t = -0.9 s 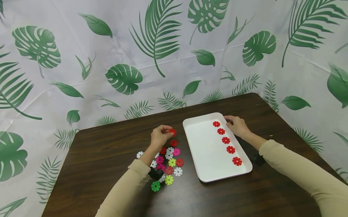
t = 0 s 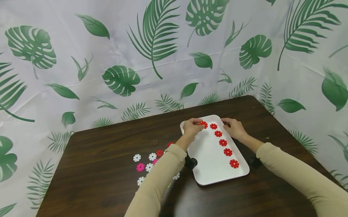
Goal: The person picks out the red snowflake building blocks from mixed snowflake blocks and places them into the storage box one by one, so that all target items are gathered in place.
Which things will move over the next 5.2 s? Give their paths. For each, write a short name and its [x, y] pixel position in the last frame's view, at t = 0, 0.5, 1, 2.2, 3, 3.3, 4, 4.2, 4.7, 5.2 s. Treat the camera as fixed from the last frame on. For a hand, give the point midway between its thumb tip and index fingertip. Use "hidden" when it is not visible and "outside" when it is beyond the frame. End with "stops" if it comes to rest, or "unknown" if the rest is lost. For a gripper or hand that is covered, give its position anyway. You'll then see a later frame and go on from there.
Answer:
left hand: [205, 124] [206, 125] [205, 127] [204, 127] [203, 125] [204, 122] [195, 126] [190, 128] [179, 135] [170, 141]

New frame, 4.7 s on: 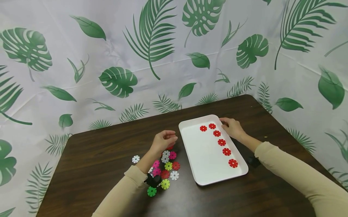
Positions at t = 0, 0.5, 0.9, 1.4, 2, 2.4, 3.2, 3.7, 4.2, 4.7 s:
left hand: [177, 136] [168, 142] [162, 147] [160, 150] [161, 152] [161, 154] [161, 154] [161, 153] [160, 153] [161, 148]

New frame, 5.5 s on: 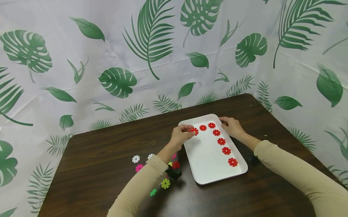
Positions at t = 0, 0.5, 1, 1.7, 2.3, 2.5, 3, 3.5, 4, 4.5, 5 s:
red snowflake block: [195, 131] [205, 133] stops
left hand: [196, 131] [206, 132] [208, 133] [207, 133] [206, 133] [206, 132] [207, 129] [199, 130] [192, 135] [187, 141] [182, 145]

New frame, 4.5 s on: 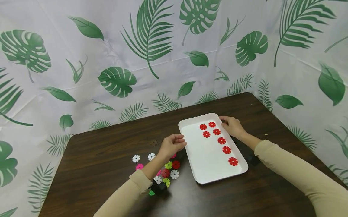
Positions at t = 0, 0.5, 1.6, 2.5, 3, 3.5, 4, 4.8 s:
left hand: [187, 140] [182, 145] [172, 158] [168, 168] [167, 171] stops

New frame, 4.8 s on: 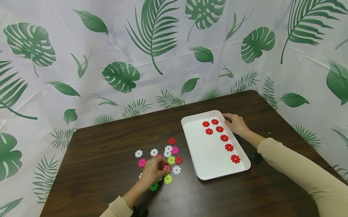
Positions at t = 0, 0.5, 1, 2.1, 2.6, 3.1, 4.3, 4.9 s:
red snowflake block: [167, 169] [167, 168] [167, 167] [171, 154] [188, 142] [209, 137] [214, 140] [214, 140]
left hand: [170, 168] [170, 168] [170, 167] [173, 153] [189, 141] [211, 136] [216, 139] [216, 138]

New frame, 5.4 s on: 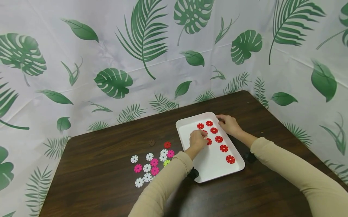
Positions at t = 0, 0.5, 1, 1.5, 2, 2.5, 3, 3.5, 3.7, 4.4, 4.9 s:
left hand: [208, 138] [209, 135] [206, 132] [193, 131] [181, 132] [172, 137] [168, 140] [167, 142] [167, 142] [169, 143] [170, 144]

